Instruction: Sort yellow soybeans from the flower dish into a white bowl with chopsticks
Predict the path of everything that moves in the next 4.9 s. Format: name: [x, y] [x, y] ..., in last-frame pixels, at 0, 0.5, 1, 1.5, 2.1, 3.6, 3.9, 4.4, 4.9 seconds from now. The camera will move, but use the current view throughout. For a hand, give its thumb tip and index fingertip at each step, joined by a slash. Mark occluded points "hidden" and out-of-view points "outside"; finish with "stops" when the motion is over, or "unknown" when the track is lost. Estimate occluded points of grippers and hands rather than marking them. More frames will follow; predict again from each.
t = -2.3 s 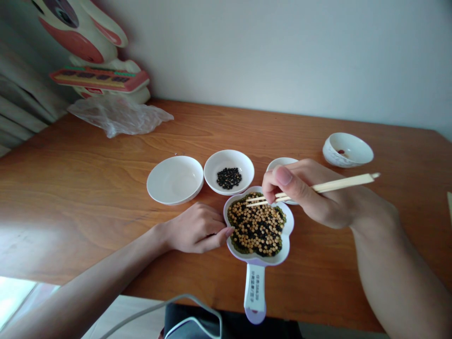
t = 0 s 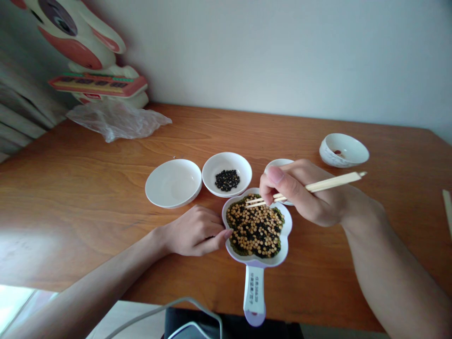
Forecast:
pair of wooden chopsticks: [307, 189] [391, 160] [415, 159] [349, 242] [329, 271] [330, 272] [329, 272] stops
yellow soybean: [247, 204] [286, 172] hidden hidden hidden hidden hidden hidden hidden
right hand: [267, 176]/[273, 205] [405, 108]/[343, 176] outside/[367, 171] [334, 221]/[317, 240] [314, 259]/[302, 251] [337, 268]/[306, 265] [332, 270]/[304, 266] [330, 268]/[304, 265] [339, 274]/[305, 264]

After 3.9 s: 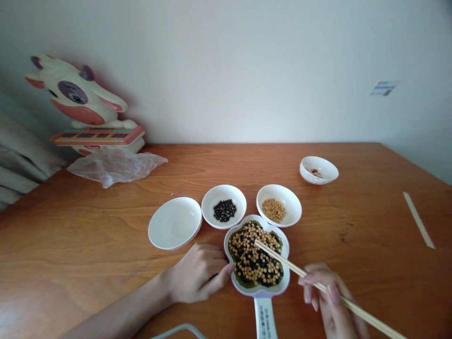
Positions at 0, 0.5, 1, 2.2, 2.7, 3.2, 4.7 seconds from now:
right hand: [329, 286]/[306, 287] [328, 284]/[306, 286] [336, 289]/[306, 286] [323, 284]/[307, 286] [323, 286]/[307, 287] [322, 287]/[307, 290] [314, 278]/[300, 281]

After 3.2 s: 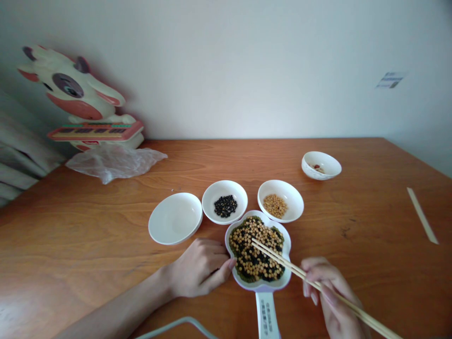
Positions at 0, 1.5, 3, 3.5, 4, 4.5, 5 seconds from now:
pair of wooden chopsticks: [323, 289] [327, 288] [324, 281] [325, 286] [325, 286] [325, 279] [326, 278]
right hand: [324, 282]/[309, 285] [316, 273]/[301, 276] [314, 273]/[300, 260] [319, 280]/[302, 269] [319, 279]/[303, 268] [319, 273]/[304, 263] [323, 273]/[308, 264]

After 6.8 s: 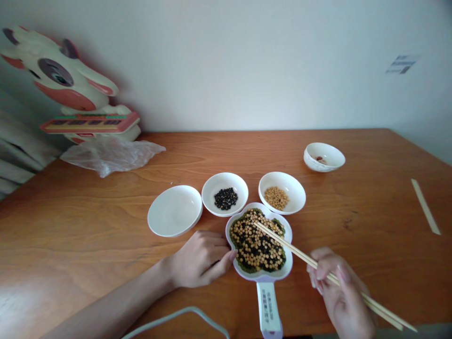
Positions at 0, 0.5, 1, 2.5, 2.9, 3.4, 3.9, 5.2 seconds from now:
pair of wooden chopsticks: [331, 276] [331, 277] [333, 278] [325, 284] stops
right hand: [340, 267]/[320, 283] [344, 267]/[314, 273] [348, 267]/[314, 276] [373, 304]/[308, 272] [347, 284]/[304, 271] [379, 308]/[308, 276] [354, 289]/[306, 274] [370, 288]/[308, 276]

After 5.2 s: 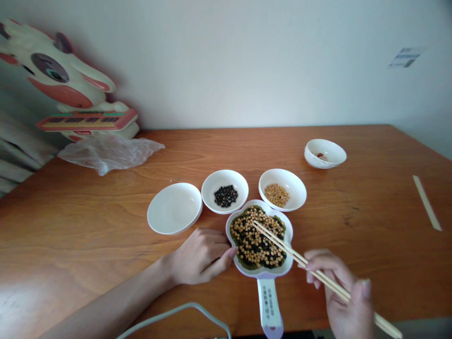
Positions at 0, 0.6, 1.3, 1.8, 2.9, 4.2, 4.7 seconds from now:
pair of wooden chopsticks: [326, 280] [322, 276] [321, 274] [319, 273] stops
right hand: [372, 285]/[309, 272] [354, 277]/[306, 268] [329, 263]/[307, 271] [352, 275]/[305, 269] [346, 263]/[306, 269] stops

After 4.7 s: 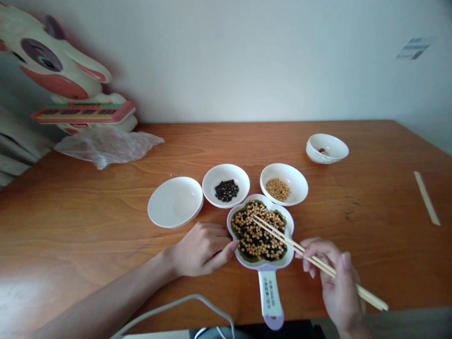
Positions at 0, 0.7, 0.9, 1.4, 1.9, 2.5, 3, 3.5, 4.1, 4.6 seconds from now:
pair of wooden chopsticks: [320, 263] [317, 261] [315, 259] [317, 259] [319, 261] [316, 256] [315, 255] [316, 254] [310, 252] [308, 249]
right hand: [344, 254]/[306, 259] [346, 257]/[303, 258] [342, 254]/[303, 257] [345, 251]/[306, 257] [359, 257]/[304, 257] [353, 249]/[305, 255] [352, 246]/[305, 255] [352, 246]/[309, 254] [353, 246]/[301, 252] [348, 242]/[300, 249]

